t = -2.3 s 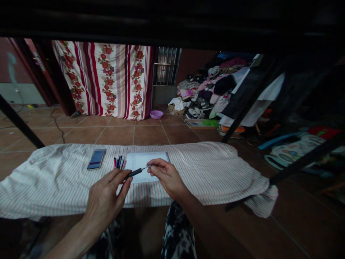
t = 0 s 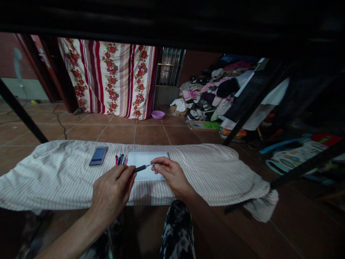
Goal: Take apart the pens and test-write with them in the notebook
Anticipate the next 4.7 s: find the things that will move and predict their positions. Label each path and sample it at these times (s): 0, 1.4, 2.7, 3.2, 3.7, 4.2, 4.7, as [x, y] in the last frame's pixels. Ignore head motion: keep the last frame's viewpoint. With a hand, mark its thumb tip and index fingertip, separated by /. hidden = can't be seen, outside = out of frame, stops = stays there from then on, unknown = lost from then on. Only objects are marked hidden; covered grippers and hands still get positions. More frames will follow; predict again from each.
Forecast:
right hand: [154, 165]/[152, 163] [153, 166]/[150, 163] [149, 170]/[147, 165] [150, 171]/[148, 168] [149, 168]/[148, 168] [149, 163]/[148, 165] [150, 161]/[151, 161]

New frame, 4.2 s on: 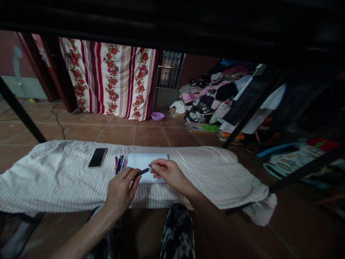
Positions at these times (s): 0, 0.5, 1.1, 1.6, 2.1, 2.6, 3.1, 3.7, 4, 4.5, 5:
black pen: [141, 173] [143, 169] [145, 159] [146, 159] [146, 160] [146, 161] [147, 162] [146, 162] [146, 162] [144, 159] [142, 160]
small pen end cap: [151, 168] [153, 164] [153, 157] [152, 157] [151, 158] [152, 159] [153, 159] [151, 160] [152, 159] [154, 157] [152, 157]
left hand: [139, 176]/[141, 171] [140, 172]/[143, 169] [144, 160]/[146, 158] [144, 161]/[146, 159] [144, 162]/[145, 160] [145, 163]/[146, 161] [145, 164]/[146, 161] [145, 163]/[147, 162] [145, 164]/[147, 160] [147, 164]/[149, 163] [143, 161]/[143, 159]
right hand: [151, 165]/[149, 168] [152, 164]/[153, 163] [152, 155]/[152, 156] [152, 156]/[152, 157] [151, 156]/[151, 158] [152, 159]/[151, 159] [151, 160]/[150, 159] [147, 162]/[147, 161] [148, 161]/[148, 161] [151, 157]/[151, 158] [148, 159]/[148, 158]

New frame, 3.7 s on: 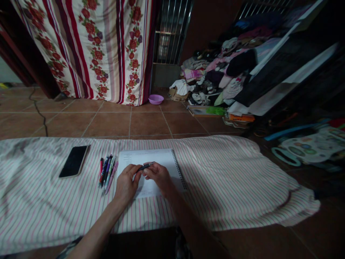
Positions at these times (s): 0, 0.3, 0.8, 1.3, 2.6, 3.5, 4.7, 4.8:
black pen: [142, 168] [142, 168] [139, 165] [136, 166] stops
left hand: [141, 171]/[143, 167] [141, 171]/[143, 164] [144, 171]/[147, 170] [138, 166]/[138, 164] stops
right hand: [144, 170]/[144, 166] [145, 167]/[145, 165] [149, 162]/[149, 161] [145, 165]/[145, 161] [151, 161]/[150, 159] [152, 160]/[150, 159] [153, 161]/[151, 162] [153, 161]/[151, 159]

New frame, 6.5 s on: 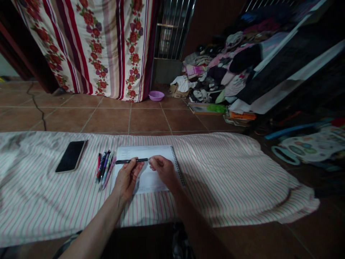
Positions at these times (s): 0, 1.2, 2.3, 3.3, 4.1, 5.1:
right hand: [152, 160]/[149, 162] [151, 159]/[151, 153] [150, 160]/[149, 157] [151, 161]/[151, 155] [151, 160]/[150, 157] [150, 160]/[150, 158]

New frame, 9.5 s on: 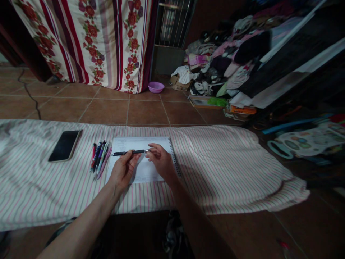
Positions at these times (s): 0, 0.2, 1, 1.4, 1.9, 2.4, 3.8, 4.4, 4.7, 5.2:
small pen end cap: [148, 151] [148, 151] [148, 151] [148, 151] [149, 152] [150, 151] [150, 152] [150, 152] [152, 151] [155, 154]
right hand: [148, 153]/[148, 146] [149, 153]/[147, 150] [148, 154]/[146, 151] [149, 154]/[147, 150] [149, 154]/[148, 150] [150, 154]/[148, 150] [149, 155]/[147, 152] [150, 154]/[149, 151] [151, 153]/[151, 150] [153, 157]/[153, 154]

